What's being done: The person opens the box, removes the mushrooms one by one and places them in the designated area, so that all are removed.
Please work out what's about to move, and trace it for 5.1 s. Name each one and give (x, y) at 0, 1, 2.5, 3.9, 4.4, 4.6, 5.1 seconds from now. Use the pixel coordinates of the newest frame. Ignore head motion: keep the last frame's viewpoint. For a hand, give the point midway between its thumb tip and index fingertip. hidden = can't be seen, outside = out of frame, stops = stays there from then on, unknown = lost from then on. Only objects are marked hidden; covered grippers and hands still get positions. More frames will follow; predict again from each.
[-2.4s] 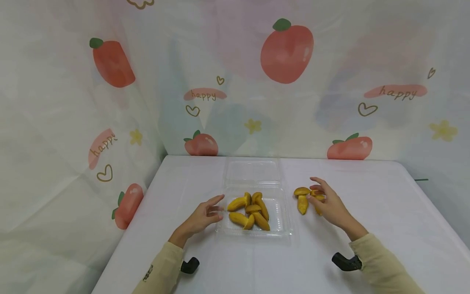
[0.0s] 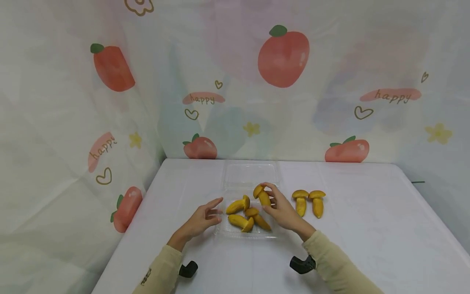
yellow mushroom with brown cap: (262, 195) (274, 193) (299, 195) (321, 196) (327, 198) (330, 199) (336, 202)
right hand: (269, 195) (281, 192) (307, 194) (330, 195) (335, 198) (337, 198) (343, 200)

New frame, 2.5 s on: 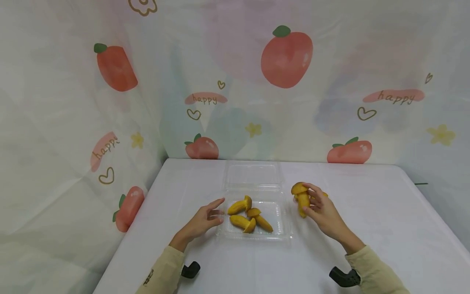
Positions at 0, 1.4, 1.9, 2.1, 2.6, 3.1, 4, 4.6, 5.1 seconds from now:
yellow mushroom with brown cap: (302, 196) (324, 197) (330, 199) (332, 200) (338, 203) stops
right hand: (309, 195) (332, 196) (337, 199) (340, 199) (346, 202) (346, 203) (344, 202) (341, 201) (326, 200)

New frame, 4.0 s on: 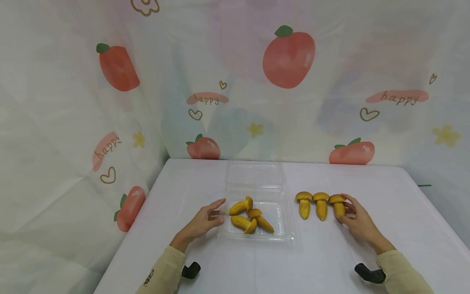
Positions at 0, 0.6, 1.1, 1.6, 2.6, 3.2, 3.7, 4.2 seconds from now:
right hand: (346, 204) (343, 202) (328, 201) (308, 200) (279, 203) (267, 211) (266, 215) (267, 215)

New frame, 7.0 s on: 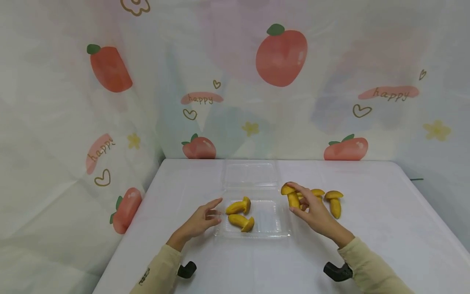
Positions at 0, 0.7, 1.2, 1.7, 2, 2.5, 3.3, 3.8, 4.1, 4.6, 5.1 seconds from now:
yellow mushroom with brown cap: (292, 196) (314, 194) (329, 194) (344, 192) (351, 193) (354, 196) (355, 200) (355, 203) (352, 204) stops
right hand: (296, 195) (317, 192) (333, 192) (349, 190) (356, 190) (359, 194) (360, 197) (362, 200) (359, 201) (358, 201) (363, 200)

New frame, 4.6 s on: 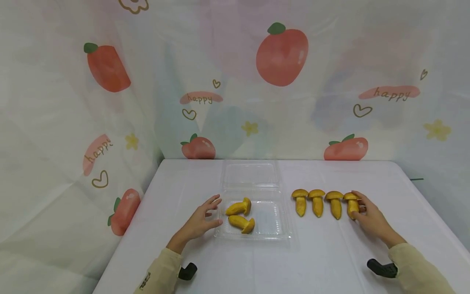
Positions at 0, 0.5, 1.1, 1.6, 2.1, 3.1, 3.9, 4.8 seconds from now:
right hand: (358, 201) (364, 201) (363, 201) (350, 201) (334, 200) (307, 199) (279, 207) (263, 210)

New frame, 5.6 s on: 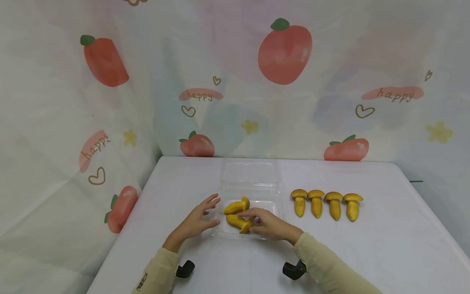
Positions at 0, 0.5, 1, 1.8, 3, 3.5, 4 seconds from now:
yellow mushroom with brown cap: (239, 223) (245, 216) (253, 209) (264, 206) (286, 198) (290, 197) (299, 197)
right hand: (252, 222) (253, 212) (259, 205) (269, 194) (292, 190) (296, 191) (306, 189)

